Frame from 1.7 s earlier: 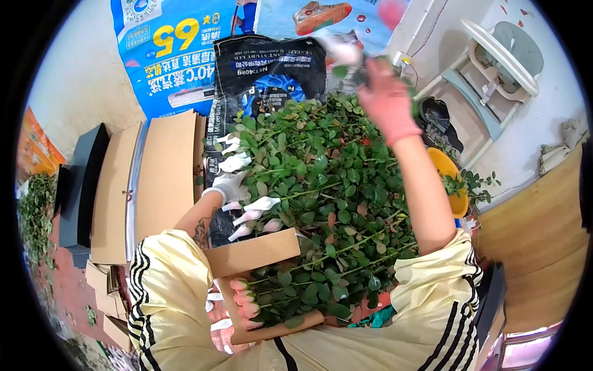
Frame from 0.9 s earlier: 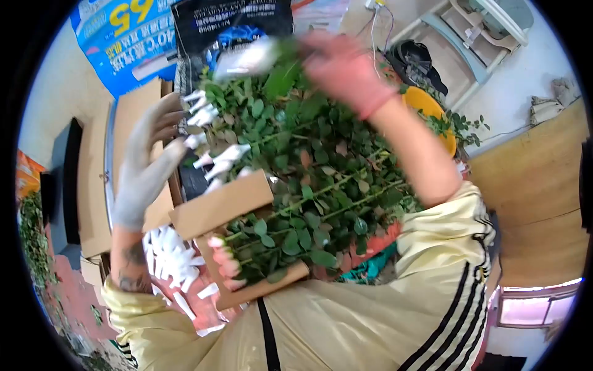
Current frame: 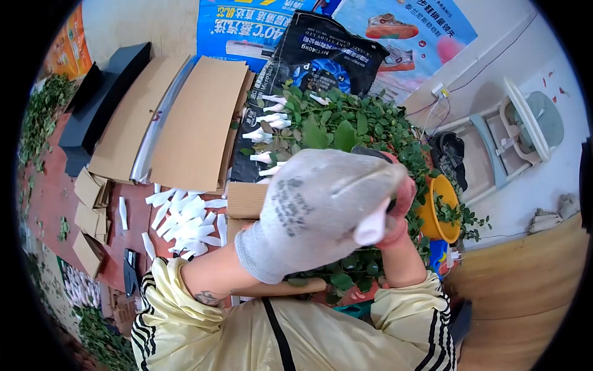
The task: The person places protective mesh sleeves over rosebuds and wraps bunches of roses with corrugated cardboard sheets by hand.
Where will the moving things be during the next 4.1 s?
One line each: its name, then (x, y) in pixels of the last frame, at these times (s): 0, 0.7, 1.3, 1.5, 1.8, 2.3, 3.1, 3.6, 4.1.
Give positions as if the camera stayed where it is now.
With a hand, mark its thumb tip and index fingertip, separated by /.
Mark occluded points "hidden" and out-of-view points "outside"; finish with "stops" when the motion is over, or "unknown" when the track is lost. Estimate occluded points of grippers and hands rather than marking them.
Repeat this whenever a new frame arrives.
long-stemmed pink rose: (345, 148) (354, 165) (331, 200) (288, 233) (320, 229) (309, 229) (298, 223) (302, 224) (306, 227)
white mesh sleeve: (372, 225) (341, 239) (275, 212) (246, 232) (253, 223) (243, 223) (246, 224) (243, 223) hidden
left hand: (376, 213)/(390, 175) (356, 246)/(370, 208) (274, 268)/(261, 236) (273, 275)/(259, 247) (275, 276)/(263, 247) (274, 276)/(259, 254) (236, 227)/(232, 228) (229, 220)/(225, 230) (228, 254)/(234, 241)
right hand: (351, 199)/(370, 162) (382, 208)/(361, 174) (346, 232)/(338, 214) (298, 230)/(285, 227) (285, 240)/(274, 227) (285, 224)/(278, 219) (273, 235)/(276, 219) stops

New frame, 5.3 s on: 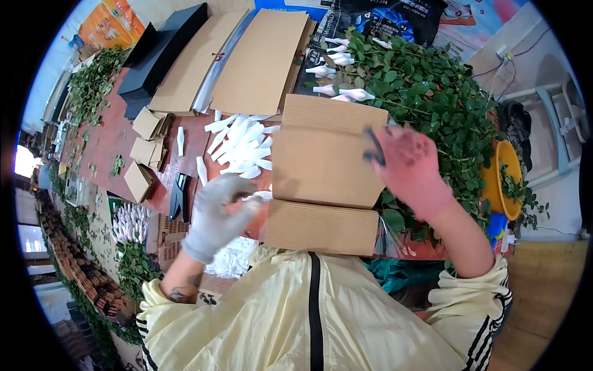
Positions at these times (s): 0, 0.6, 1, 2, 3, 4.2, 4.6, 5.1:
corrugated cardboard wrapping sheet: (326, 172) (332, 159) (329, 167) (329, 167) (323, 156) (315, 156) (331, 153) (331, 153)
small cardboard piece: (138, 181) (138, 181) (134, 177) (127, 170) (249, 204) (194, 139) stops
small cardboard divider: hidden hidden hidden hidden (311, 167) (330, 145) (314, 167) (310, 161)
left hand: (268, 206)/(259, 193) (309, 219)/(311, 194) (145, 177)/(123, 182) (118, 164)/(115, 165) (222, 183)/(257, 163) (293, 144)/(283, 155) (284, 162)/(277, 155) (306, 211)/(309, 179)
right hand: (371, 170)/(370, 148) (319, 177)/(313, 155) (323, 179)/(320, 158) (324, 178)/(318, 156) (322, 165)/(311, 150) (334, 148)/(333, 151) (324, 158)/(329, 165) (319, 165)/(338, 166)

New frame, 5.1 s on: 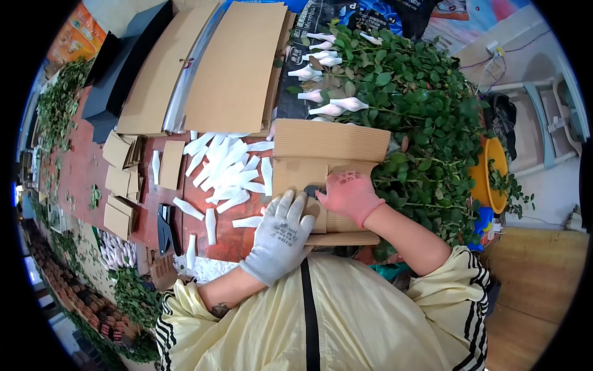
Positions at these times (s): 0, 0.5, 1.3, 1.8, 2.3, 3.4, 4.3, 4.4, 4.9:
bunch of mesh-sleeved roses: (366, 63) (366, 63) (366, 63) (363, 46) (362, 53) (484, 30) (534, 67) (545, 85) (544, 95)
mesh-sleeved rose: hidden hidden hidden hidden hidden (382, 33) (363, 18) (353, 23) (315, 24)
left hand: (310, 247)/(309, 215) (312, 240)/(323, 209) (316, 226)/(322, 206) (307, 229)/(315, 205) (304, 231)/(302, 208) (330, 211)/(325, 197) outside (318, 2)/(322, 3) (272, 1)/(280, 2)
right hand: (317, 195)/(335, 191) (385, 115)/(383, 99) (346, 72)/(341, 48) (358, 50)/(353, 42) (349, 61)/(347, 46) (486, 21)/(489, 13) (544, 73)/(538, 61) (554, 89)/(550, 78) (563, 107)/(559, 93)

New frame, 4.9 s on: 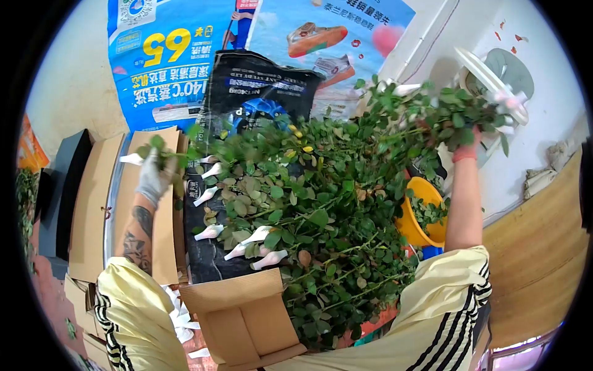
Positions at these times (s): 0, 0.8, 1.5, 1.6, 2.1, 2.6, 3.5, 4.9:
bunch of mesh-sleeved roses: (449, 116) (336, 131) (440, 89) (448, 98) (475, 116) (353, 71) (272, 159) (526, 114)
mesh-sleeved rose: (199, 156) (162, 140) (218, 194) stops
left hand: (153, 147)/(160, 146) (122, 148)/(133, 141) (251, 251)/(258, 241) (250, 253)/(259, 247) (235, 249)/(239, 243) (244, 247)/(252, 232) (252, 133)/(259, 124) (227, 265)/(240, 242)
right hand: (475, 115)/(466, 102) (341, 130)/(341, 109) (452, 85)/(453, 78) (461, 88)/(461, 81) (510, 114)/(502, 98) (362, 70)/(365, 59) (292, 162)/(294, 120) (550, 109)/(551, 103)

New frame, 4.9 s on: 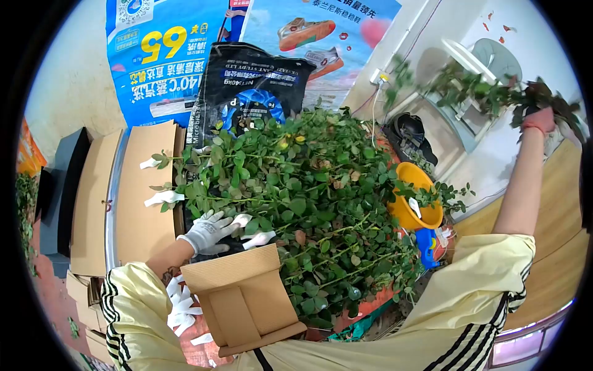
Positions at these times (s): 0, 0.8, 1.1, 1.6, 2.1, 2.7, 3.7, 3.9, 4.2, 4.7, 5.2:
bunch of mesh-sleeved roses: (510, 97) (479, 80) (365, 74) (322, 91) (285, 101) (235, 134) (328, 322) (328, 329) (343, 332) (355, 340) (280, 328)
mesh-sleeved rose: (208, 156) (208, 156) (208, 156) (187, 158) (193, 167) (177, 189) (182, 254) stops
mesh-sleeved rose: (218, 199) (202, 195) (204, 195) (205, 211) stops
left hand: (226, 247)/(237, 224) (158, 205)/(158, 195) (156, 200)/(153, 185) (154, 165)/(157, 154) (155, 175)/(155, 170) (149, 183)/(153, 181) outside/(328, 362) (340, 368)/(337, 360) (350, 366)/(353, 356) (372, 354)/(378, 334) (303, 361)/(296, 348)
right hand: (534, 92)/(535, 86) (499, 73)/(492, 53) (377, 74)/(378, 48) (332, 91)/(326, 71) (298, 103)/(289, 79) (259, 132)/(236, 104) (281, 298)/(270, 262) (285, 324)/(281, 282) (303, 333)/(298, 289) (333, 366)/(339, 333) (258, 321)/(258, 282)

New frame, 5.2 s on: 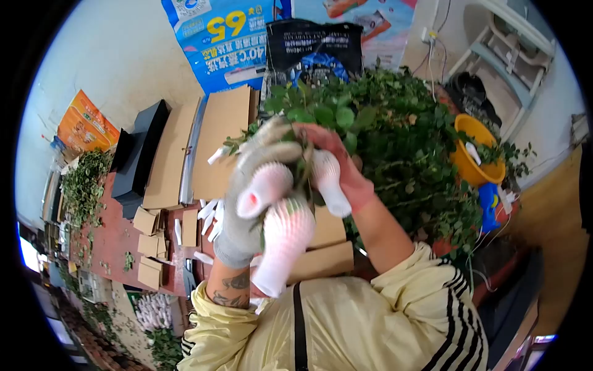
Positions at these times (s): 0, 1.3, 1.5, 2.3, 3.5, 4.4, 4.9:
bunch of mesh-sleeved roses: (301, 162) (331, 168) (334, 168) (353, 144) (446, 80) (516, 70) (491, 44)
mesh-sleeved rose with reddish leaves: (273, 172) (316, 201) (319, 201) (267, 131) (238, 105) (196, 88) (206, 110)
left hand: (311, 191)/(300, 148) (324, 241)/(319, 200) (326, 242)/(323, 194) (266, 149)/(252, 107) (190, 118)/(199, 114) (165, 121)/(167, 116) (179, 149)/(181, 144)
right hand: (290, 175)/(293, 132) (338, 223)/(336, 198) (341, 225)/(338, 202) (328, 177)/(327, 164) (450, 65)/(443, 59) (556, 87)/(557, 77) (506, 49)/(508, 38)

